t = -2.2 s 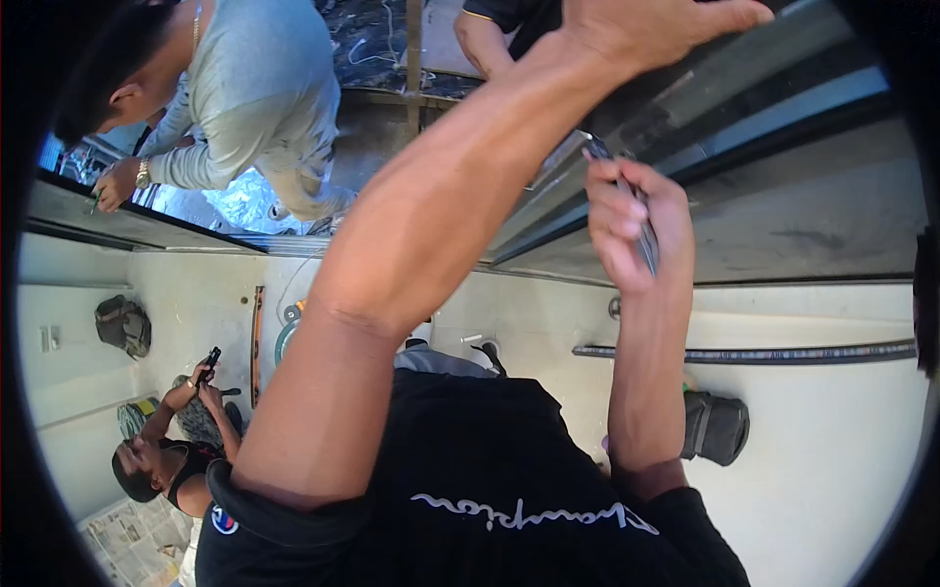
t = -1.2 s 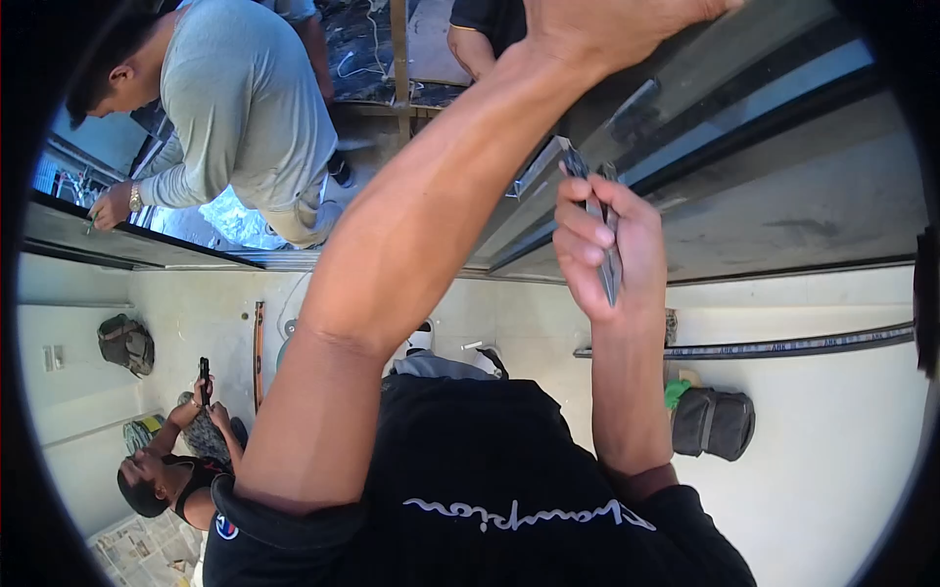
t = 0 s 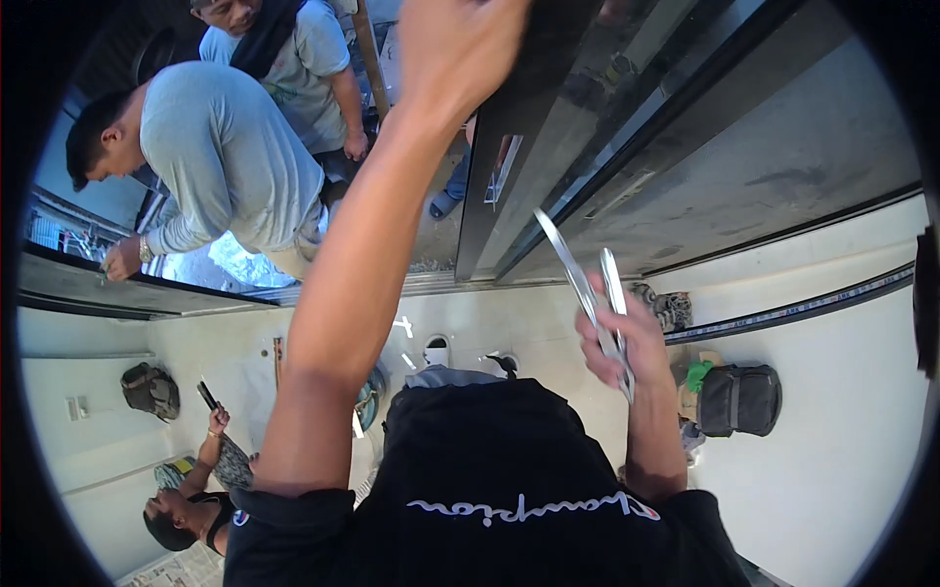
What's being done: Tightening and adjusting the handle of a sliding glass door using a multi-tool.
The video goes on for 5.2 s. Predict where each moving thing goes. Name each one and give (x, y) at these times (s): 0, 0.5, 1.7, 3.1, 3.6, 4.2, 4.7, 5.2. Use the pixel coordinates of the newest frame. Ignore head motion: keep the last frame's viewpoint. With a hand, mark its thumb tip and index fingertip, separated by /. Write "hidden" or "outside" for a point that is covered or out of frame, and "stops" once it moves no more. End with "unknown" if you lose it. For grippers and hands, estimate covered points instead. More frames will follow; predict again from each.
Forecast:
silver folding multi-tool: (599, 305) (600, 357) (570, 337) (515, 185) (516, 185) (511, 196) (527, 204) (526, 205)
black-framed sliding glass door: (580, 103) (551, 101) (564, 106) (580, 136) (581, 130) (578, 118) (590, 89) (594, 85)
left hand: outside (506, 140)/(469, 117) (498, 93)/(474, 81) outside outside outside outside outside
right hand: (602, 307)/(580, 278) (593, 362)/(588, 333) (561, 322)/(546, 300) (510, 169)/(495, 174) (505, 164)/(491, 171) (506, 178)/(488, 181) (523, 183)/(505, 183) (524, 185)/(508, 186)

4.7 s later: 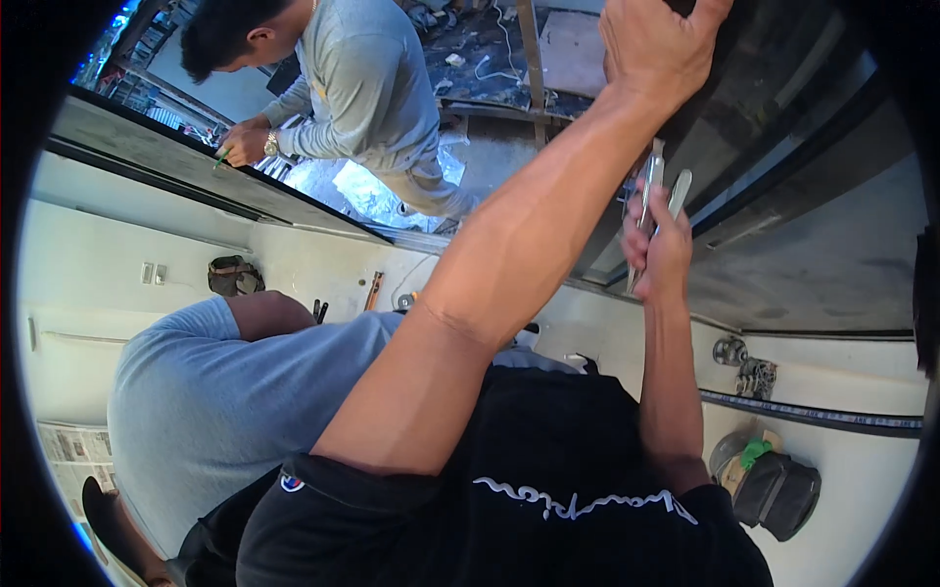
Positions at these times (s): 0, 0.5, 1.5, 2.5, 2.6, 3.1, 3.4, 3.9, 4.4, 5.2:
silver folding multi-tool: (655, 205) (655, 207) (651, 220) (651, 209) (648, 191) (670, 311) (647, 315) (609, 274) (593, 279) (605, 312)
black-framed sliding glass door: (734, 103) (738, 99) (748, 122) (742, 118) (737, 118) (732, 108) (729, 120) stops
right hand: (657, 183)/(639, 180) (657, 186)/(641, 184) (652, 188)/(637, 190) (647, 170)/(635, 175) (647, 169)/(633, 172) (661, 303)/(652, 301) (633, 331)/(647, 292) (598, 291)/(631, 246) (577, 292)/(622, 260) (584, 311)/(615, 305)

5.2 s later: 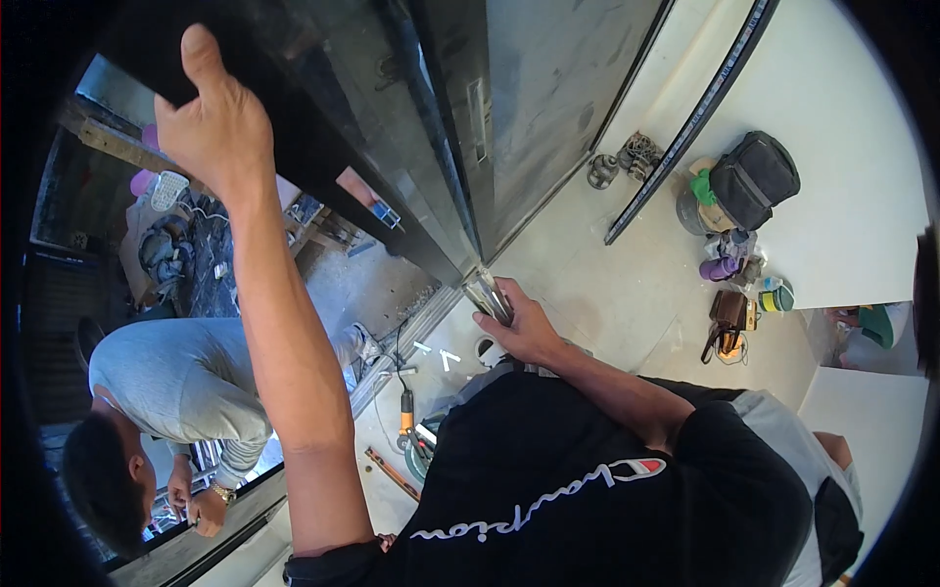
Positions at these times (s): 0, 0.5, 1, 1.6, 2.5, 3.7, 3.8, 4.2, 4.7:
silver folding multi-tool: (491, 298) (521, 272) (538, 205) (559, 235) (615, 268) (598, 260) (602, 257) (586, 255) (604, 280)
black-framed sliding glass door: (360, 103) (300, 97) (270, 122) (259, 125) (415, 182) stops
left hand: (206, 26)/(217, 67) (178, 49)/(196, 94) (153, 68)/(162, 110) (149, 73)/(164, 111) (471, 59)/outside (467, 53)/(481, 17) (465, 54)/(478, 19) (471, 60)/(478, 25) (458, 74)/(469, 29)
right hand: (479, 319)/(490, 284) (516, 287)/(519, 267) (537, 222)/(529, 230) (549, 245)/(539, 243) (603, 274)/(597, 262) (586, 267)/(582, 258) (590, 265)/(586, 255) (575, 258)/(571, 251) (592, 284)/(590, 279)

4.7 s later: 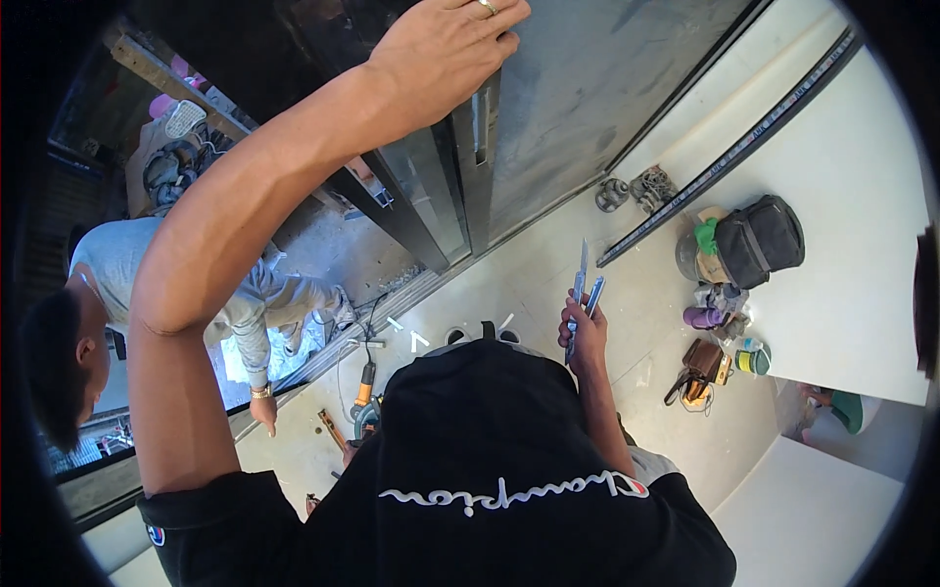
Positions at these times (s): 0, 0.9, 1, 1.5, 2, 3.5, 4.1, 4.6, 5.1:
silver folding multi-tool: (582, 298) (644, 197) (647, 178) (550, 122) (552, 114) (543, 123) (540, 114) (526, 120) (518, 122)
black-framed sliding glass door: (411, 169) (411, 169) (411, 169) (411, 169) (411, 169) (361, 80) (377, 63) stops
black-framed sliding mesh screen door: (587, 88) (587, 88) (587, 88) (592, 2) (591, 13) (591, 11) (598, 2) (579, 12) (567, 14)
left hand: (478, 67)/(501, 26) (487, 205)/(488, 213) (485, 200)/(487, 207) (473, 126)/(456, 123) (470, 117)/(464, 122) (319, 145)/(300, 163) (486, 93)/(450, 109) (468, 103)/(440, 115) (390, 107)/(355, 126)
right hand: (568, 299)/(568, 294) (614, 199)/(620, 195) (620, 170)/(628, 169) (514, 131)/(523, 129) (515, 126)/(525, 123) (508, 132)/(521, 127) (504, 124)/(517, 121) (492, 131)/(506, 129) (482, 135)/(496, 133)

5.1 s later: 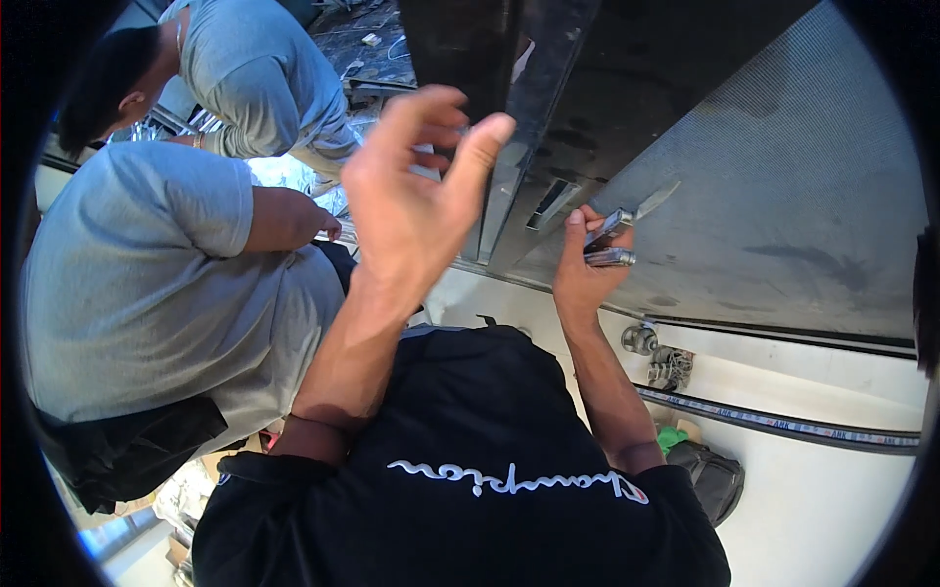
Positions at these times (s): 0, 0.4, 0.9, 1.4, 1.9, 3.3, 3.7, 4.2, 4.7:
silver folding multi-tool: (613, 235) (610, 230) (612, 226) (612, 229) (606, 223) (567, 245) (563, 262) (542, 298) (513, 301)
black-framed sliding glass door: (521, 66) (500, 63) (525, 58) (555, 32) hidden hidden hidden hidden hidden
left hand: (500, 123)/(460, 108) (443, 98)/(403, 71) (451, 99)/(464, 73) (554, 130)/(509, 70) (554, 183)/(506, 66) (522, 188)/(512, 141) (531, 191)/(508, 126) (523, 172)/(510, 148) (482, 94)/(533, 113)
right hand: (573, 214)/(586, 224) (569, 212)/(581, 220) (570, 213)/(581, 220) (570, 210)/(582, 216) (564, 209)/(574, 213) (536, 238)/(542, 239) (532, 258)/(541, 265) (522, 316)/(543, 291) (491, 320)/(524, 290)

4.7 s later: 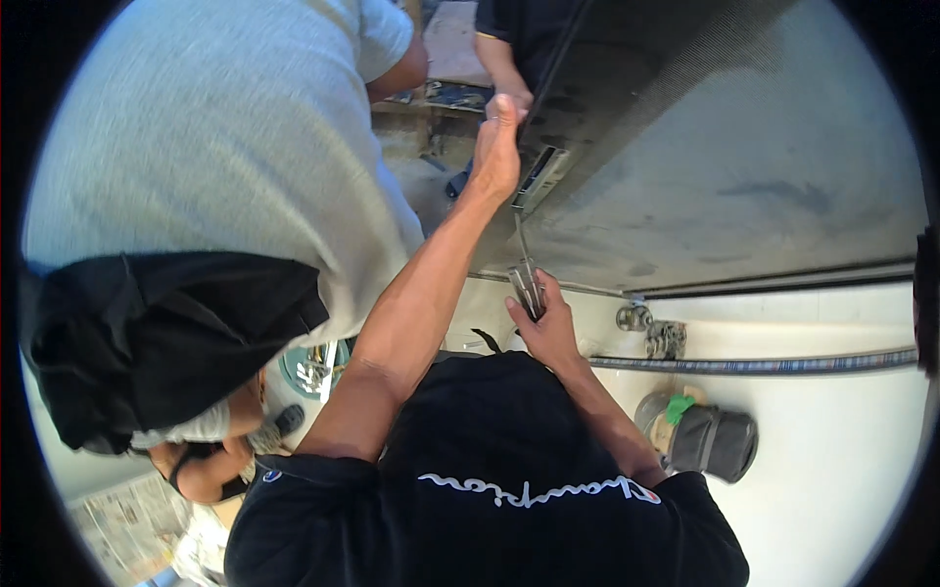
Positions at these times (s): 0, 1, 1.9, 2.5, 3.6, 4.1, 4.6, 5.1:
silver folding multi-tool: (527, 283) (502, 285) (501, 259) (516, 253) (513, 219) (509, 226) stops
black-framed sliding mesh screen door: (712, 161) (686, 215) (665, 223) (665, 215) (673, 194) (660, 195) (655, 208) (644, 220)
left hand: (494, 97)/(529, 113) (489, 80)/(532, 91) (543, 125)/(529, 104) (542, 123)/(529, 93) (544, 131)/(528, 110) (542, 125)/(525, 105) (533, 118)/(526, 100) (531, 122)/(522, 107)
right hand: (510, 303)/(535, 272) (483, 301)/(523, 276) (494, 284)/(527, 247) (511, 283)/(532, 259) (545, 257)/(536, 251) (527, 263)/(532, 255) (522, 272)/(528, 244) (521, 266)/(528, 247)

